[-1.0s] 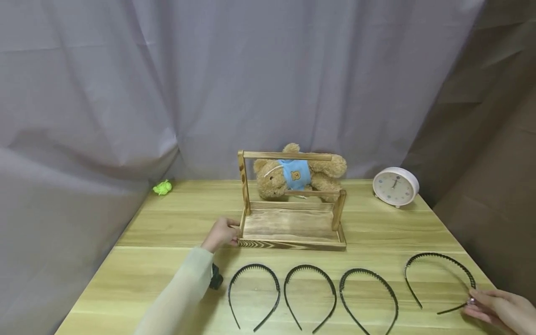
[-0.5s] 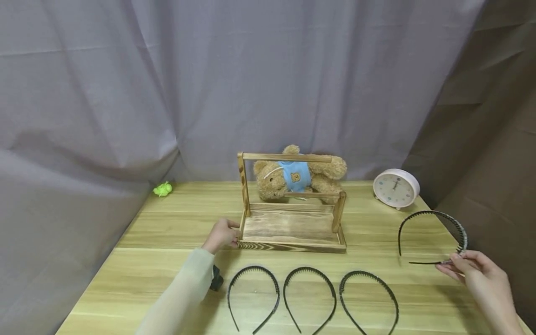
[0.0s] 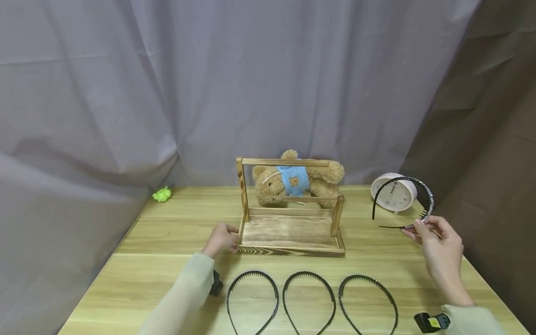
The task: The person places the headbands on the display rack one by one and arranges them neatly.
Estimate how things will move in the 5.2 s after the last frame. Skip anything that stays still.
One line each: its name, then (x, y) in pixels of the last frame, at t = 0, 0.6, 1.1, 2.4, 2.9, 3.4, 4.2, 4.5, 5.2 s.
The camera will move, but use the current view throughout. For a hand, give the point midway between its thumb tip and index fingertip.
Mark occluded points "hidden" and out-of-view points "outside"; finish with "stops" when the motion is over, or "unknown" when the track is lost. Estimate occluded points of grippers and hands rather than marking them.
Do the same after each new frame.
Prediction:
black headband with silver rhinestones: (409, 180) (389, 163) (377, 156) (348, 151) (332, 151) (320, 152) (304, 153) (297, 155) (279, 157)
right hand: (422, 221) (399, 202) (386, 195) (354, 186) (338, 185) (328, 186) (310, 185) (303, 187) (289, 188)

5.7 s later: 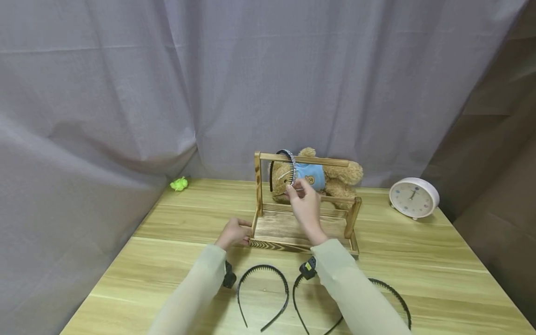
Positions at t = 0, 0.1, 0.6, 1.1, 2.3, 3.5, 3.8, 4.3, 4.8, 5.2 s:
black headband with silver rhinestones: (289, 156) (288, 157) (283, 159) (271, 162) (268, 166) stops
right hand: (297, 187) (296, 187) (288, 186) (279, 186) (293, 202) (316, 237) (326, 245) (341, 256) (368, 268) (388, 276)

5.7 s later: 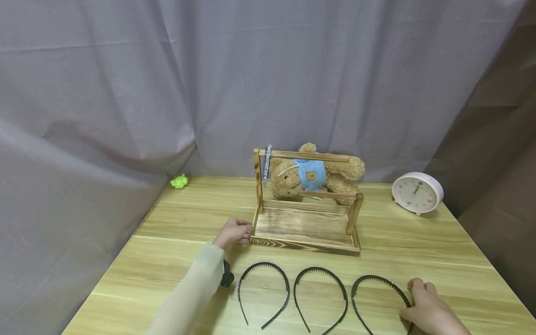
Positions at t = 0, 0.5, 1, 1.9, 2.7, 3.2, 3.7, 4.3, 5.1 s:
black toothed headband: (377, 277) (379, 272) (382, 266) (389, 215) (381, 177) (377, 166) (374, 156) (365, 154) (349, 152)

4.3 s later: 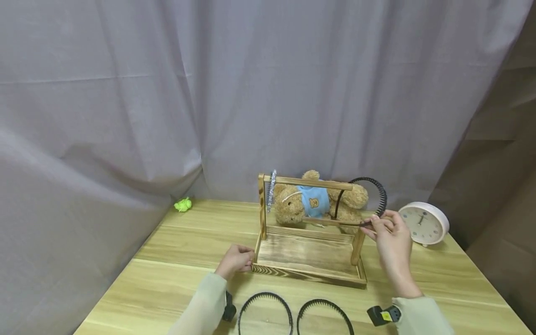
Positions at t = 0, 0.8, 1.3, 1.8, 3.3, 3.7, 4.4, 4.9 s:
black toothed headband: (368, 180) (352, 177) (335, 174) (325, 173) (294, 178) (290, 181) (286, 185) (287, 185)
right hand: (381, 216) (362, 209) (346, 205) (334, 203) (303, 203) (298, 204) stops

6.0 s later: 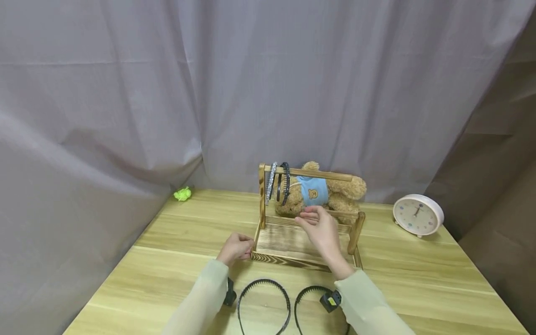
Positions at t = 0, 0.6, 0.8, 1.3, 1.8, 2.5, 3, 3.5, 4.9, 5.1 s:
black toothed headband: (315, 288) (315, 288) (315, 288) (315, 288) (315, 288) (315, 288) (317, 278) (316, 270) (320, 210) (316, 208)
right hand: (309, 213) (318, 232) (323, 238) (330, 257) (343, 288) (349, 310) (351, 309) (352, 302) (339, 243) (334, 240)

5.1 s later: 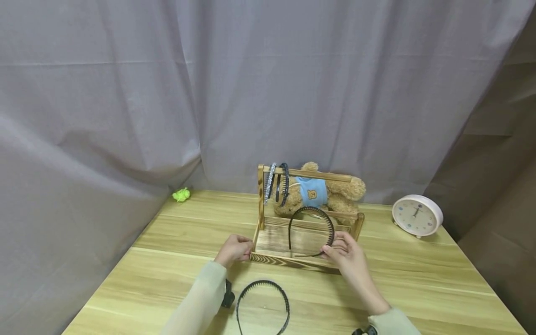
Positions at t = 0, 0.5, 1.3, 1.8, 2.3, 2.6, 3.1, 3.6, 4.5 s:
black toothed headband: (315, 209) (315, 204) (322, 205) (331, 207) (340, 209) (345, 210) (351, 214) (353, 216) (353, 220)
right hand: (333, 241) (330, 237) (333, 237) (338, 238) (346, 239) (350, 239) (354, 240) (356, 237) (359, 265)

